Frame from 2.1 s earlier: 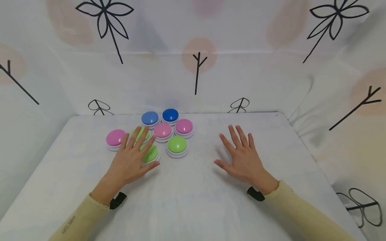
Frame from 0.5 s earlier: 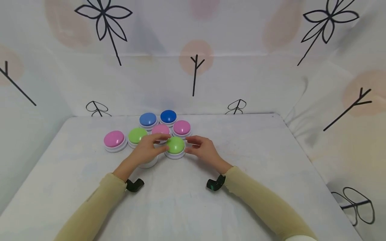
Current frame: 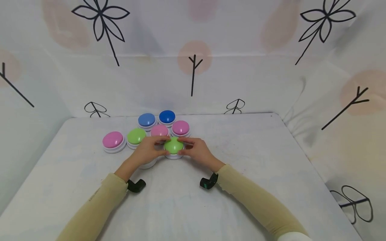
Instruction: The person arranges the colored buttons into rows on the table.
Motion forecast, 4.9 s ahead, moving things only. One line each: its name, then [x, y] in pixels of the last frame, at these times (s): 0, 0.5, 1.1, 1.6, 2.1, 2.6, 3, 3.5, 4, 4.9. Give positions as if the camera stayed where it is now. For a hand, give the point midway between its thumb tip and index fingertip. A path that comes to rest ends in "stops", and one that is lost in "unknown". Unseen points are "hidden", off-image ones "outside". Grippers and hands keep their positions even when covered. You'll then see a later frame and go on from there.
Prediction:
green button with white base: [174, 147] [174, 147] [175, 147] [181, 150] [185, 154] stops
left hand: [175, 147] [176, 148] [177, 148] [183, 151] [187, 154] [188, 157] [188, 157] [188, 157] [188, 154] [184, 128]
right hand: [182, 147] [183, 147] [184, 148] [189, 150] [194, 154] [196, 157] [196, 158] [197, 157] [197, 152] [195, 131]

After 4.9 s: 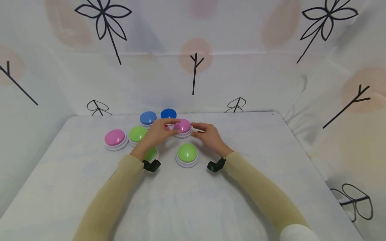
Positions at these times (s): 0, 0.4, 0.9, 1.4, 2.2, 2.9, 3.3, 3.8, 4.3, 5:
bright pink button with white base: [182, 127] [182, 127] [182, 127] [182, 127] [189, 130] [200, 135] [204, 139] [208, 143] [210, 148] [211, 153]
left hand: [185, 126] [185, 124] [184, 126] [185, 127] [191, 129] [200, 133] [205, 136] [210, 141] [211, 145] [212, 150]
right hand: [196, 129] [193, 125] [191, 126] [191, 127] [198, 129] [208, 135] [213, 138] [218, 144] [219, 149] [221, 155]

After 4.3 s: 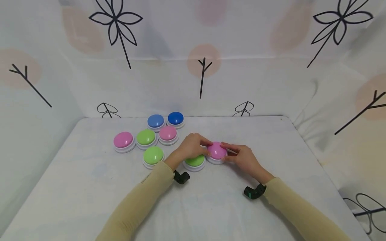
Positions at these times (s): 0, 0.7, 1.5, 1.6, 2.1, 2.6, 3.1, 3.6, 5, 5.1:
left hand: [218, 149] [219, 154] [218, 154] [217, 153] [201, 149] [168, 147] [156, 154] [156, 157] [159, 155] [160, 156]
right hand: [226, 153] [228, 159] [230, 155] [230, 154] [224, 149] [207, 143] [176, 146] [160, 155] [164, 155] [165, 156]

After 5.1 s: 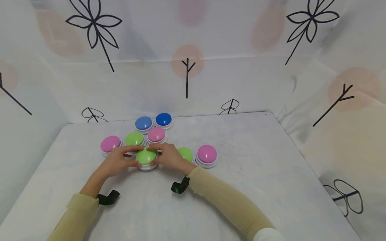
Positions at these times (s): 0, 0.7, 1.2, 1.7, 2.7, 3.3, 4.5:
green button with white base: [146, 157] [153, 168] [164, 179] [179, 184] [214, 181] [232, 167] [230, 154]
left hand: [148, 157] [155, 166] [166, 177] [181, 183] [216, 181] [233, 167] [232, 153]
right hand: [153, 157] [160, 168] [172, 180] [188, 185] [224, 182] [242, 169] [239, 155]

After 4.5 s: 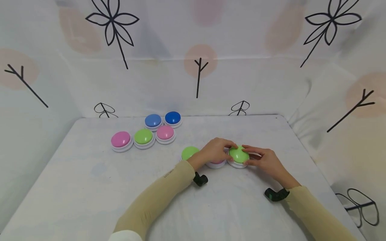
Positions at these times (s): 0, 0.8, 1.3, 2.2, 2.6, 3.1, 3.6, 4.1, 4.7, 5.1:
left hand: [241, 155] [240, 153] [239, 150] [209, 135] [189, 130] [172, 127] [168, 127] [169, 131] stops
right hand: [249, 158] [248, 153] [247, 149] [230, 139] [216, 137] [197, 134] [181, 131] [175, 132] stops

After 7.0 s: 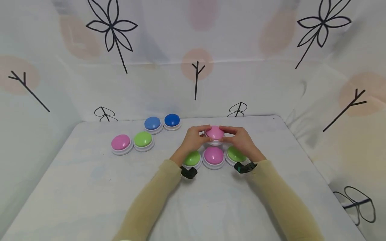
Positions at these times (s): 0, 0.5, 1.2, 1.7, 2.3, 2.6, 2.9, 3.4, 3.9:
light pink button with white base: [215, 134] [230, 133] [251, 140] [257, 150] [259, 155] stops
left hand: [218, 132] [233, 132] [254, 138] [260, 147] [261, 150] [261, 150] [261, 150] [258, 146] [249, 143]
right hand: [225, 134] [241, 133] [262, 138] [270, 148] [271, 153] [271, 153] [271, 152] [272, 148] [269, 143]

